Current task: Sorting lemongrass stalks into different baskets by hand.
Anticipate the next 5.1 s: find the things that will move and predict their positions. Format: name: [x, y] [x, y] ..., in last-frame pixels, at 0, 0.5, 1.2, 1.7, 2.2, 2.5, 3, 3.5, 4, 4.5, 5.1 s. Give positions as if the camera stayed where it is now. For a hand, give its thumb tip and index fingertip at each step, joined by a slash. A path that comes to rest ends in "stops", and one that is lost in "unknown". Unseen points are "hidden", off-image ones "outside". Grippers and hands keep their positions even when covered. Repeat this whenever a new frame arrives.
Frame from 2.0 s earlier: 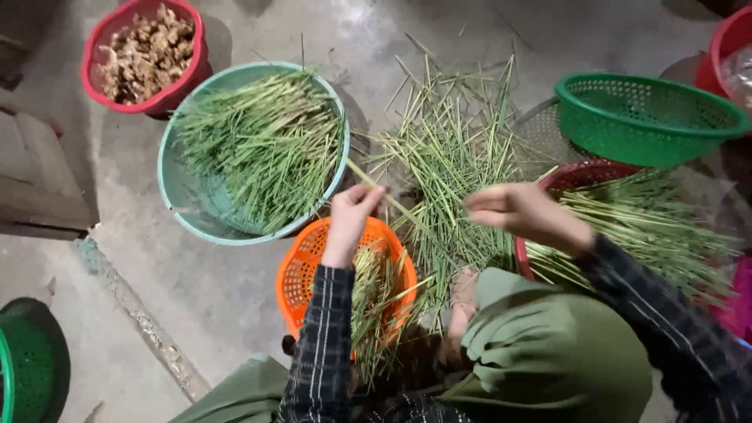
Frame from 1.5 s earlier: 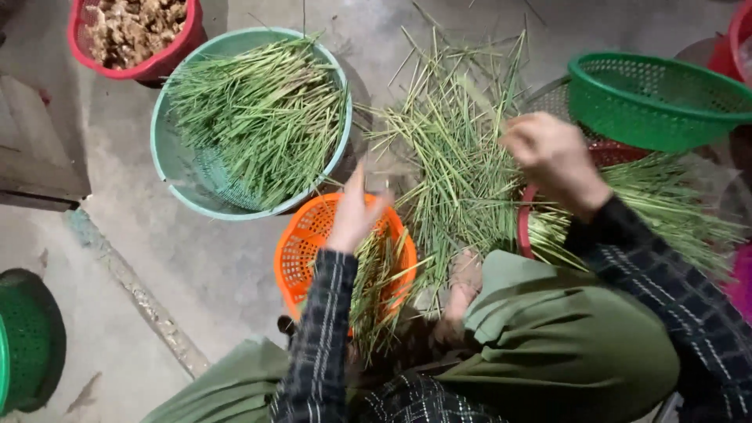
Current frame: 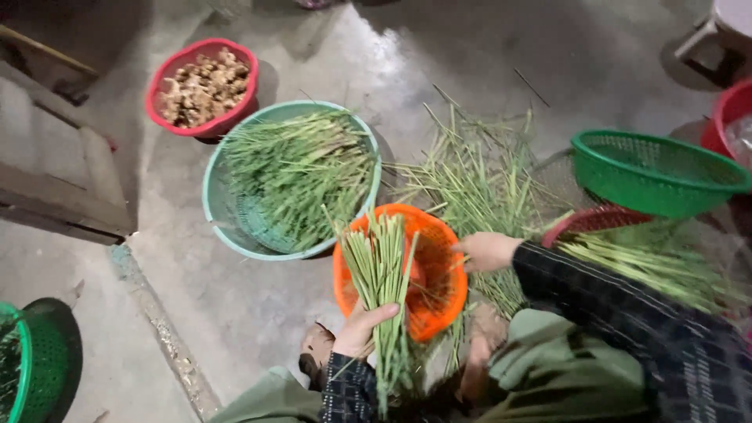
bundle of lemongrass stalks: [383, 294] [400, 280] [399, 278] [400, 280] [405, 281] [406, 280] [408, 280] [399, 272] [403, 273] [407, 267] [411, 270]
left hand: [392, 313]/[391, 284] [407, 285]/[404, 253] [417, 284]/[415, 268] [420, 282]/[409, 259] [417, 282]/[415, 261] [422, 280]/[416, 262] [414, 283]/[414, 262] [415, 275]/[407, 256] [419, 274]/[411, 253] [430, 275]/[414, 253] [437, 282]/[418, 262]
right hand: [467, 268]/[452, 249] [431, 212]/[428, 220] [422, 233]/[411, 212] [442, 234]/[419, 204] [430, 222]/[426, 224] [422, 236]/[419, 238] [410, 266]/[415, 259] [433, 198]/[425, 209] [407, 258]/[412, 252] [383, 254]/[389, 242] [397, 242]/[411, 242]

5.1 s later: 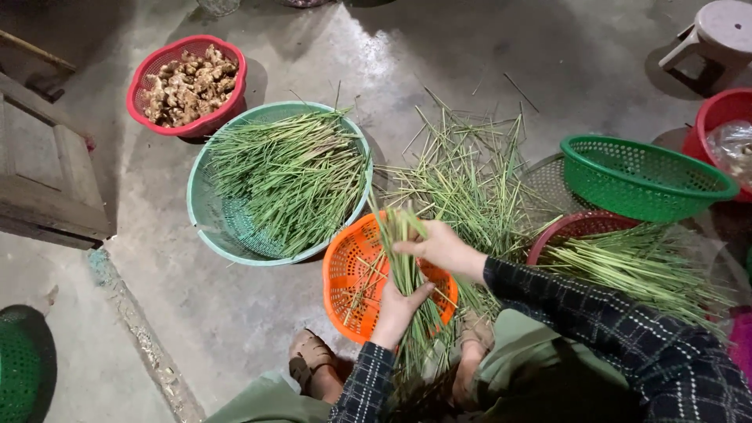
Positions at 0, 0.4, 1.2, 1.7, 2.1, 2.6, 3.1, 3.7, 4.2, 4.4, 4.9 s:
bundle of lemongrass stalks: [407, 276] [399, 281] [394, 280] [392, 275] [389, 275] [383, 274] [387, 272] [391, 272] [398, 271] [398, 256] [391, 264]
left hand: [431, 288]/[412, 267] [401, 264]/[393, 262] [405, 281]/[394, 264] [401, 272]/[387, 262] [398, 270]/[400, 263] [400, 274]/[395, 266] [404, 277]/[399, 270] [406, 280]/[403, 270] [411, 278]/[405, 268] [414, 277]/[403, 257] [409, 283]/[395, 258]
right hand: [393, 248]/[407, 248] [438, 191]/[437, 199] [413, 237]/[434, 201] [416, 217]/[424, 218] [428, 216]/[421, 199] [449, 177]/[441, 178] [436, 240]/[444, 261] [431, 259]/[438, 267] [451, 197]/[436, 193] [390, 244]/[399, 233] [454, 166]/[456, 151]

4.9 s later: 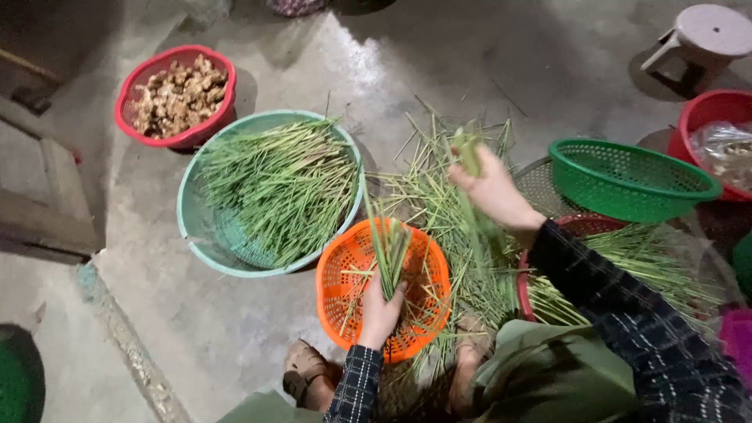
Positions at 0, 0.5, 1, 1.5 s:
bundle of lemongrass stalks: [389, 268] [405, 290] [413, 286] [401, 284]
left hand: [407, 287]/[393, 261] [409, 284]/[416, 278] [392, 291]/[399, 287] [409, 292]/[407, 273]
right hand: [448, 169]/[450, 154] [495, 129]/[492, 143] [430, 257]/[430, 253] [444, 208]/[436, 202]

